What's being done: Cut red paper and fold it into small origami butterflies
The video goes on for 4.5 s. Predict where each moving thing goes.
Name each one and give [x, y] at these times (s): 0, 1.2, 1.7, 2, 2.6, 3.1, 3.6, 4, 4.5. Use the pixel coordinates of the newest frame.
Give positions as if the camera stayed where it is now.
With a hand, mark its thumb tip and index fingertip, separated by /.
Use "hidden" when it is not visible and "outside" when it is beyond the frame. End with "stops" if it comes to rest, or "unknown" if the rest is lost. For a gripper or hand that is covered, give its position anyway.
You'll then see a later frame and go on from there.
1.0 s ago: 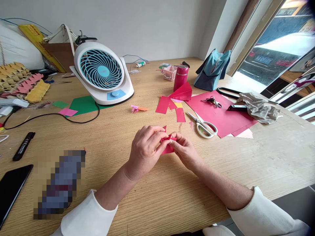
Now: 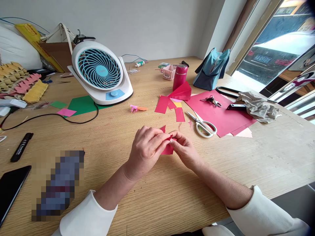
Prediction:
left hand: [166, 140]/[171, 137] [164, 139]/[167, 141] [166, 140]/[165, 143] [166, 140]/[167, 141] [163, 137]/[163, 142] [164, 139]/[162, 145] [163, 139]/[161, 143] [163, 138]/[163, 141] [162, 137]/[161, 143]
right hand: [169, 139]/[169, 139] [168, 139]/[167, 140] [168, 139]/[169, 141] [170, 138]/[171, 140] [168, 138]/[169, 141] [167, 138]/[168, 142] [167, 138]/[167, 141] [164, 143]/[168, 144] [163, 144]/[165, 145]

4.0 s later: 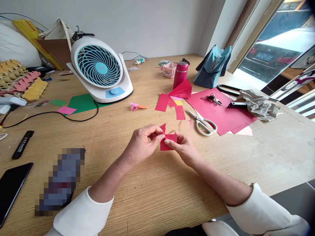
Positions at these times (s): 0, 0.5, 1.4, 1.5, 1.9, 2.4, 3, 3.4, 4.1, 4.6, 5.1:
right hand: [164, 140]/[168, 142] [163, 142]/[166, 143] [165, 140]/[167, 141] [166, 140]/[166, 141] [166, 141]/[167, 141] [165, 141]/[167, 142] [165, 141]/[166, 143] [164, 142]/[167, 145] [164, 140]/[168, 145] [166, 139]/[167, 138] [177, 136]/[174, 134]

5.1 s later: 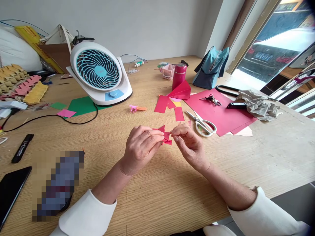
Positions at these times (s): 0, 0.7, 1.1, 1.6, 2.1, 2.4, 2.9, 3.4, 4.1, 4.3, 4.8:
left hand: [162, 140]/[166, 140] [167, 140]/[166, 141] [167, 140]/[164, 137] [166, 135]/[165, 134] [168, 137]/[166, 136] [169, 138]/[165, 134] [165, 136]/[169, 131] [164, 135]/[166, 132] [166, 140]/[165, 141] stops
right hand: [175, 137]/[172, 136] [167, 139]/[169, 142] [167, 138]/[170, 141] [165, 141]/[168, 142] [166, 140]/[169, 141] [169, 140]/[172, 142] [175, 138]/[172, 141] [167, 146]/[166, 139] [162, 145]/[165, 148] [162, 144]/[165, 148] [162, 142]/[167, 146]

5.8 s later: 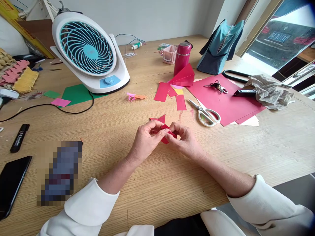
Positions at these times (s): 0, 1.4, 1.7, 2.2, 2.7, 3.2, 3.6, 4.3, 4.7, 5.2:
small folded red paper: [166, 133] [162, 136] [159, 126] [170, 146] [171, 152] [173, 155] [173, 156] [172, 154] stops
left hand: [169, 130]/[167, 131] [166, 126]/[166, 126] [154, 114]/[160, 121] [167, 144]/[164, 139] [166, 150]/[169, 149] [169, 152]/[172, 151] [170, 152]/[172, 154] [169, 154]/[173, 156] [167, 157]/[173, 157] [167, 160]/[175, 156]
right hand: [164, 133]/[170, 138] [169, 130]/[168, 130] [167, 129]/[168, 130] [176, 146]/[175, 144] [178, 151]/[174, 149] [179, 150]/[177, 151] [181, 150]/[180, 152] [181, 151]/[179, 155] [184, 154]/[180, 158] [186, 157]/[179, 159]

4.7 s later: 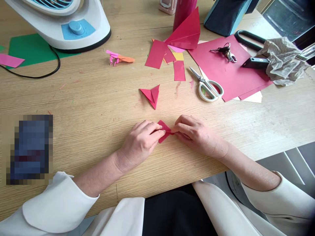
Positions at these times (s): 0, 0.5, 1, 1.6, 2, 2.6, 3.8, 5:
left hand: [159, 134]/[165, 134] [159, 136]/[168, 133] [158, 138]/[169, 133] [158, 138]/[168, 133] [157, 139]/[171, 133] [158, 141]/[172, 133] [162, 147]/[170, 133] [166, 131]/[166, 135]
right hand: [177, 130]/[173, 135] [180, 134]/[172, 136] [182, 137]/[171, 135] [188, 138]/[179, 136] [189, 138]/[180, 135] [187, 140]/[177, 136] [182, 133]/[175, 132] [174, 134]/[174, 134]

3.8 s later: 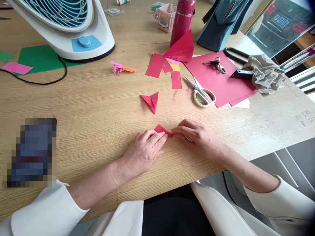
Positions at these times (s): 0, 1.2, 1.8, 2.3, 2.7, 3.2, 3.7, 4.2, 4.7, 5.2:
small folded red paper: [163, 132] [166, 138] [168, 136] [169, 134] [170, 135] [170, 134] [170, 134] [168, 135] stops
left hand: [161, 149]/[168, 135] [165, 134]/[165, 138] [166, 133]/[166, 137] [166, 133]/[167, 136] [167, 132]/[166, 136] [167, 132]/[167, 135] [166, 133]/[166, 135] [163, 133]/[165, 135] stops
right hand: [179, 135]/[173, 134] [172, 136]/[172, 137] [173, 133]/[173, 136] [173, 133]/[174, 136] [179, 138]/[173, 138] stops

